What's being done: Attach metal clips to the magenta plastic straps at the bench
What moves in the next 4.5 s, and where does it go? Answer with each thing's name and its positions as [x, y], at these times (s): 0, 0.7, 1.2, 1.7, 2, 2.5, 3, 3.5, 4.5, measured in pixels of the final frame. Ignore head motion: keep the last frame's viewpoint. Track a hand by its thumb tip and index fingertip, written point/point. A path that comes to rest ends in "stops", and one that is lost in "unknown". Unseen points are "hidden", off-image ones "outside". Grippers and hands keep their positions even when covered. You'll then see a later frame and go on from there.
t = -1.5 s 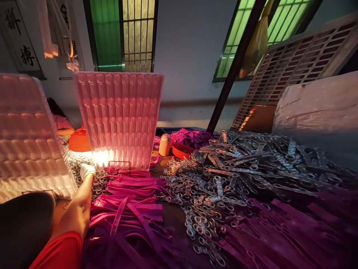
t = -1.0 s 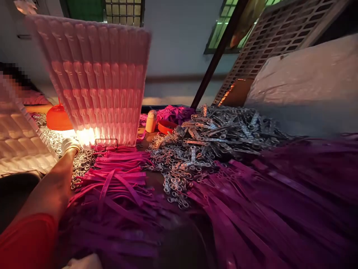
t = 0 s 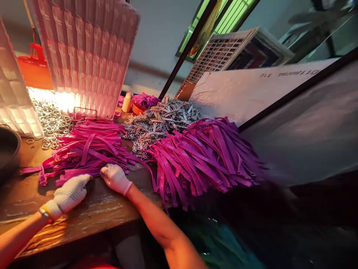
handful of metal rings: hidden [73, 208] [68, 222] [72, 212] [78, 218] [71, 220] [79, 214] [90, 204] [107, 189]
magenta plastic strap: [143, 164] [137, 161] [131, 144] [72, 182] [76, 180] [76, 180] [80, 180] [85, 179] [81, 179]
metal snap clip: hidden hidden hidden hidden [98, 193] [97, 190] [107, 189] [116, 188] hidden
left hand: [88, 188]/[93, 184] [80, 195]/[84, 190] [77, 196]/[80, 207] [83, 195]/[82, 207] [92, 193]/[96, 198] [89, 192]/[89, 202] [92, 196]/[87, 210] [104, 191]/[103, 198] [110, 191]/[108, 193]
right hand: [101, 175]/[103, 174] [149, 171]/[149, 166] [127, 154]/[128, 148] [93, 187]/[92, 181] [96, 188]/[96, 183] [98, 189]/[95, 183] [99, 196]/[105, 204] [117, 193]/[113, 194] [116, 185]/[112, 182]

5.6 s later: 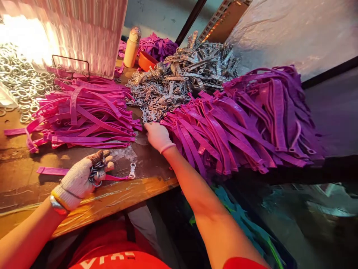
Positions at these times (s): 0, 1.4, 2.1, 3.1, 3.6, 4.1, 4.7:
handful of metal rings: [97, 173] [93, 180] [95, 177] [80, 159] [93, 168] [92, 172] [90, 177]
magenta plastic strap: hidden hidden hidden [103, 123] [97, 129] [92, 130] [87, 140]
metal snap clip: hidden hidden hidden [112, 129] [120, 150] hidden hidden
left hand: [104, 158]/[108, 153] [107, 161]/[105, 169] [106, 162]/[106, 165] [92, 150]/[95, 143] [107, 164]/[115, 150] [109, 169]/[118, 158] [104, 154]/[101, 166]
right hand: [148, 130]/[146, 129] [112, 161]/[102, 155] [109, 165]/[112, 172] [109, 131]/[109, 142] [118, 142]/[115, 145] unknown

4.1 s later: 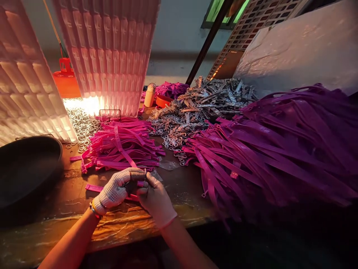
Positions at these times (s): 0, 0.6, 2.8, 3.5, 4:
magenta plastic strap: [126, 155] [121, 163] [133, 184] [147, 190] [147, 190]
left hand: [142, 185]/[148, 177] [137, 173]/[134, 184] [120, 180]/[121, 179] [134, 171]/[142, 170] [132, 170]/[134, 176]

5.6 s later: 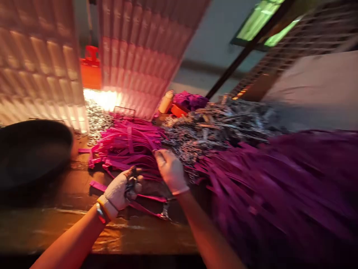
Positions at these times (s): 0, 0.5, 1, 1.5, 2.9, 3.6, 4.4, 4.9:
handful of metal rings: [131, 187] [132, 192] [132, 198] [139, 208] [147, 207] [148, 203] [120, 189] [132, 256]
magenta plastic strap: hidden hidden [150, 191] [148, 200] [140, 244] [140, 236] [140, 196] [140, 196]
metal snap clip: [155, 152] [153, 184] [150, 232] [136, 258] hidden hidden [175, 211] [175, 211]

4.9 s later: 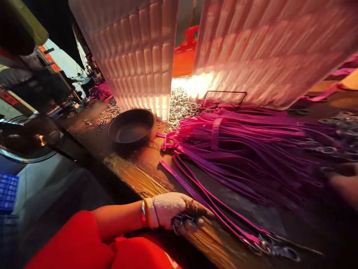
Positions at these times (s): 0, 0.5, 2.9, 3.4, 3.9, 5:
handful of metal rings: [183, 222] outside hidden hidden hidden [167, 211]
left hand: [211, 217]/[219, 221] outside outside unknown

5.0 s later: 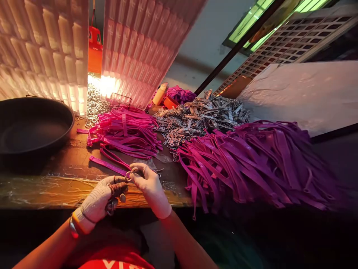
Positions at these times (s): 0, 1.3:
handful of metal rings: [112, 204] [139, 177]
metal snap clip: [130, 176] [158, 168]
left hand: [127, 183]/[128, 182] [153, 165]/[148, 172]
right hand: [129, 174]/[129, 168] [156, 172]/[150, 177]

